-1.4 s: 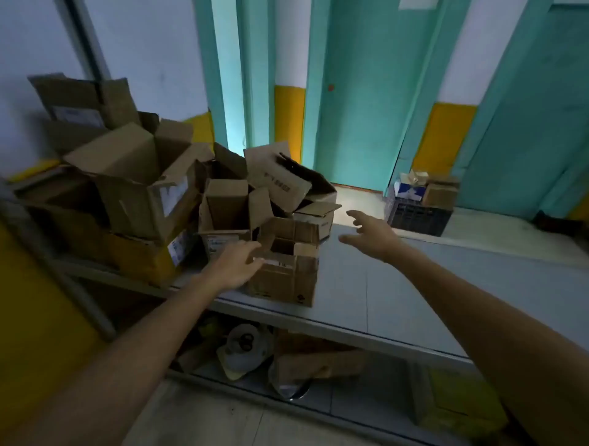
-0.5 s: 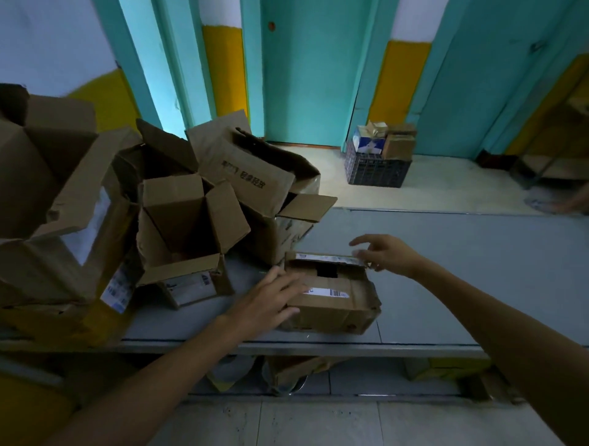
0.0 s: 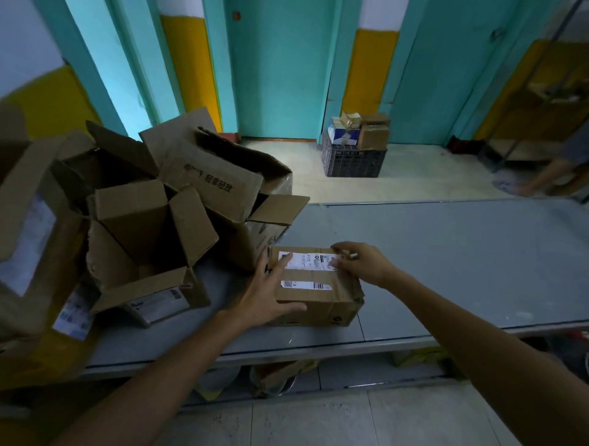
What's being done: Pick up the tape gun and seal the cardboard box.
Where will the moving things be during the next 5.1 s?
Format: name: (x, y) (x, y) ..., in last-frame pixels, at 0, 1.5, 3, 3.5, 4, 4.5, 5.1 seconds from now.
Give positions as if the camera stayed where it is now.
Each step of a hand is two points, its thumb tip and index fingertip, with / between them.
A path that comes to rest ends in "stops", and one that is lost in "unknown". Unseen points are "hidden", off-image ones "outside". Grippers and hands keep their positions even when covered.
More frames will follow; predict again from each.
small cardboard box with white labels: (315, 286) (513, 264) (294, 303) (302, 308) stops
blue and orange tape gun: hidden outside (337, 252) (310, 236) (293, 229) (296, 238) (313, 246)
left hand: (304, 305)/(290, 249) (519, 280)/(508, 227) (283, 332)/(255, 248) (249, 234)/(266, 237) (230, 228)/(270, 229) (274, 273)/(274, 246) (247, 264)/(247, 247)
right hand: (330, 258)/(332, 244) outside (330, 214)/(334, 218) (309, 192)/(310, 201) (291, 183)/(292, 191) (297, 193)/(299, 200) (308, 200)/(311, 206)

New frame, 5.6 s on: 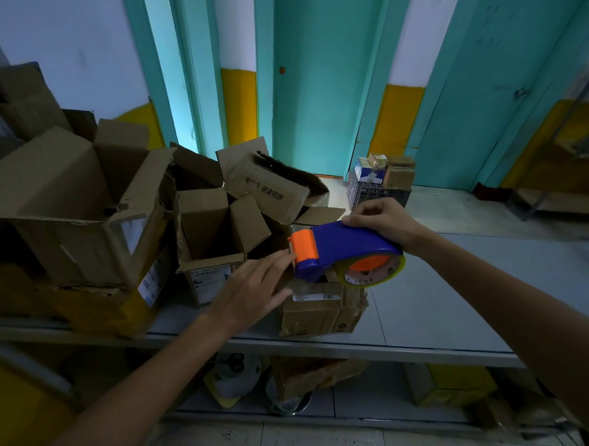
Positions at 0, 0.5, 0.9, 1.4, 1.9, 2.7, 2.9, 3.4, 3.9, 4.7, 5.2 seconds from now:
small cardboard box with white labels: (322, 306) (322, 306) (322, 306) (322, 306) (322, 306) (322, 306) (322, 306) (322, 306) (322, 306) (322, 306) (349, 293)
blue and orange tape gun: (346, 251) (331, 239) (320, 249) (313, 230) (336, 238) (365, 235) (365, 241) (383, 247) (391, 261) (381, 222) (377, 238)
left hand: (294, 290)/(291, 250) (335, 294)/(331, 292) (330, 271)/(331, 255) (324, 264)/(325, 255) (313, 274)/(305, 259) (295, 236)/(315, 247) (312, 258)/(316, 256) (300, 242)/(305, 242) (286, 254)/(292, 252) (279, 230)/(286, 233) (326, 288)/(287, 248)
right hand: (341, 217)/(344, 222) (333, 202)/(336, 212) (326, 214)/(323, 228) (322, 253)/(310, 202) (339, 257)/(316, 203) (375, 259)/(354, 208) (374, 265)/(346, 210) (388, 267)/(360, 214) (401, 287)/(376, 233) (393, 236)/(361, 193) (391, 244)/(353, 214)

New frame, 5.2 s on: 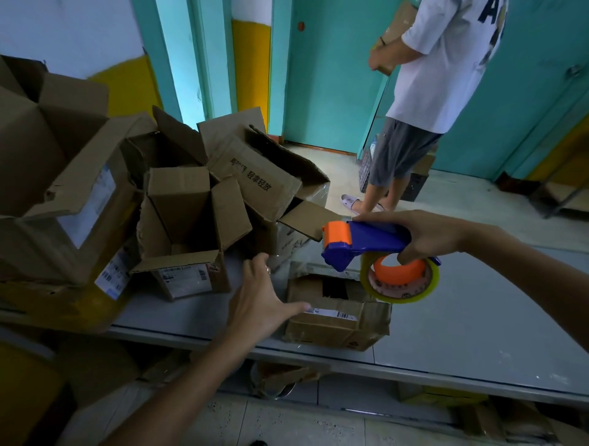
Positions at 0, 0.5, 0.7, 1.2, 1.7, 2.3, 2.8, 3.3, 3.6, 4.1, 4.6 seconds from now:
small cardboard box with white labels: (337, 309) (332, 315) (332, 316) (332, 316) (332, 316) (341, 319) (304, 297) stops
blue and orange tape gun: (377, 253) (364, 280) (364, 285) (359, 281) (348, 283) (357, 285) (394, 279) (396, 282) (403, 284) (415, 289) (383, 302)
left hand: (309, 304)/(269, 250) (313, 300)/(263, 252) (285, 287)/(265, 265) (259, 276)/(266, 273) (276, 305)/(268, 282) (322, 328)/(317, 249) (279, 320)/(285, 249) (275, 320)/(282, 250) (276, 319)/(283, 249) (275, 320)/(283, 250) (302, 319)/(294, 254)
right hand: (393, 262)/(352, 219) (372, 294)/(339, 241) (362, 300)/(335, 245) (355, 294)/(335, 238) (345, 292)/(321, 243) (359, 292)/(326, 246) (396, 294)/(363, 243) (403, 303)/(373, 250) (409, 306)/(386, 256) (423, 312)/(399, 265) (385, 320)/(363, 273)

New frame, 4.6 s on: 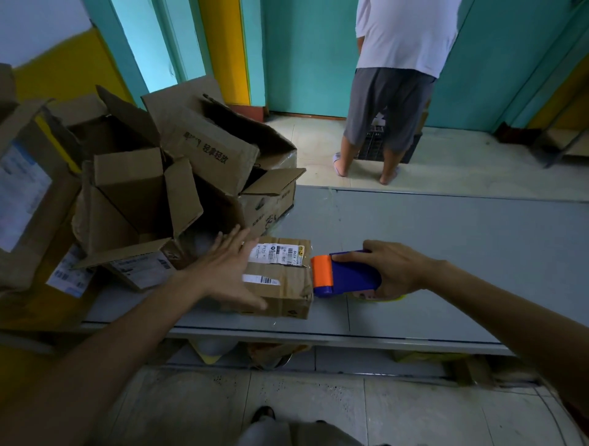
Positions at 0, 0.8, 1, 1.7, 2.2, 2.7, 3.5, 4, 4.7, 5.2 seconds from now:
small cardboard box with white labels: (269, 277) (266, 274) (267, 278) (280, 282) (301, 278) (308, 278) (313, 276) stops
blue and orange tape gun: (352, 275) (350, 289) (363, 289) (389, 268) (400, 272) (395, 260) (352, 239) (373, 268) (410, 289) (399, 291)
left hand: (267, 300)/(258, 233) (298, 269)/(280, 226) (299, 275)/(284, 230) (340, 308)/(317, 256) (337, 307)/(332, 255) (331, 301)/(338, 257) (300, 240)/(307, 237) (263, 266)/(267, 265) (264, 284)/(263, 285) (268, 285)/(269, 290)
right hand: (355, 293)/(331, 247) (348, 290)/(321, 262) (358, 287)/(331, 263) (378, 270)/(358, 230) (389, 276)/(368, 231) (395, 282)/(372, 222) (360, 265)/(334, 202) (388, 294)/(357, 238) (418, 316)/(389, 258) (406, 314)/(378, 263)

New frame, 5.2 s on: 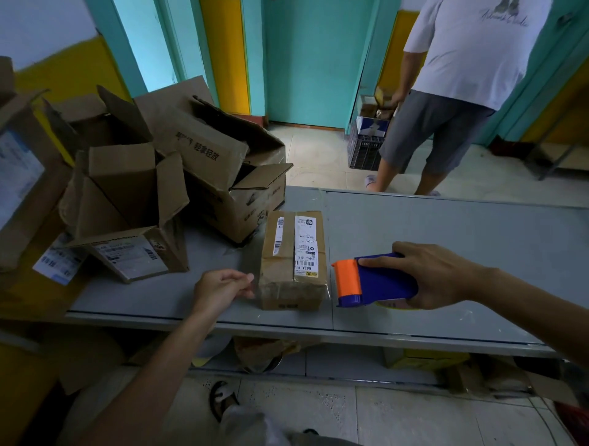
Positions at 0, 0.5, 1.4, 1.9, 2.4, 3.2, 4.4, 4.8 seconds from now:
blue and orange tape gun: (377, 281) (368, 282) (387, 280) (390, 282) (393, 283) (407, 285) (367, 293) (367, 293)
left hand: (251, 276)/(252, 281) (262, 249)/(261, 229) (323, 261)/(313, 228) (322, 263)/(314, 228) (322, 263)/(315, 227) (321, 264)/(314, 228) (323, 267)/(313, 227) (309, 229)/(305, 211)
right hand: (384, 304)/(357, 254) (374, 304)/(349, 252) (395, 308)/(374, 249) (397, 309)/(377, 250) (401, 310)/(381, 251) (411, 311)/(391, 257) (365, 298)/(335, 266) (354, 295)/(336, 261)

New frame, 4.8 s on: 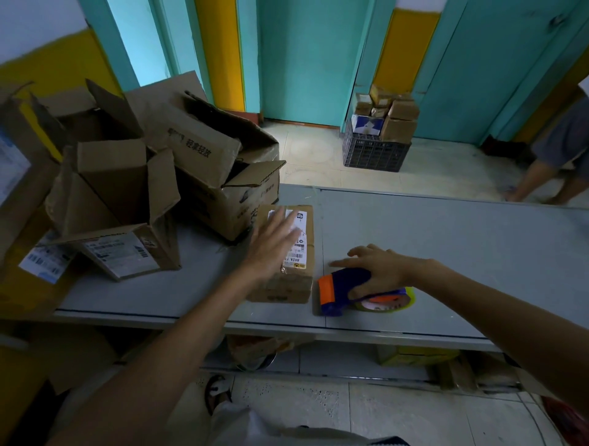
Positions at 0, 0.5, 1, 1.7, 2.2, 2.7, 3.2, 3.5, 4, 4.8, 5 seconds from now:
blue and orange tape gun: (359, 291) (372, 285) (372, 285) (372, 285) (372, 285) (372, 285) (372, 285) (372, 285) (360, 291) (356, 297) (376, 288)
left hand: (301, 227)/(299, 209) (230, 262)/(242, 260) (254, 271)/(252, 257) (263, 280)/(250, 260) (255, 284)/(251, 262) (276, 277)/(247, 264) (275, 269)/(271, 231) (270, 276)/(269, 239) (230, 247)/(236, 223) (233, 262)/(257, 234) (272, 247)/(258, 232)
right hand: (346, 293)/(329, 259) (314, 257)/(313, 261) (301, 275)/(306, 272) (301, 275)/(306, 262) (305, 284)/(306, 269) (288, 279)/(304, 263) (288, 275)/(305, 222) (279, 277)/(278, 240) (362, 305)/(353, 257) (348, 292)/(326, 266) (362, 278)/(338, 258)

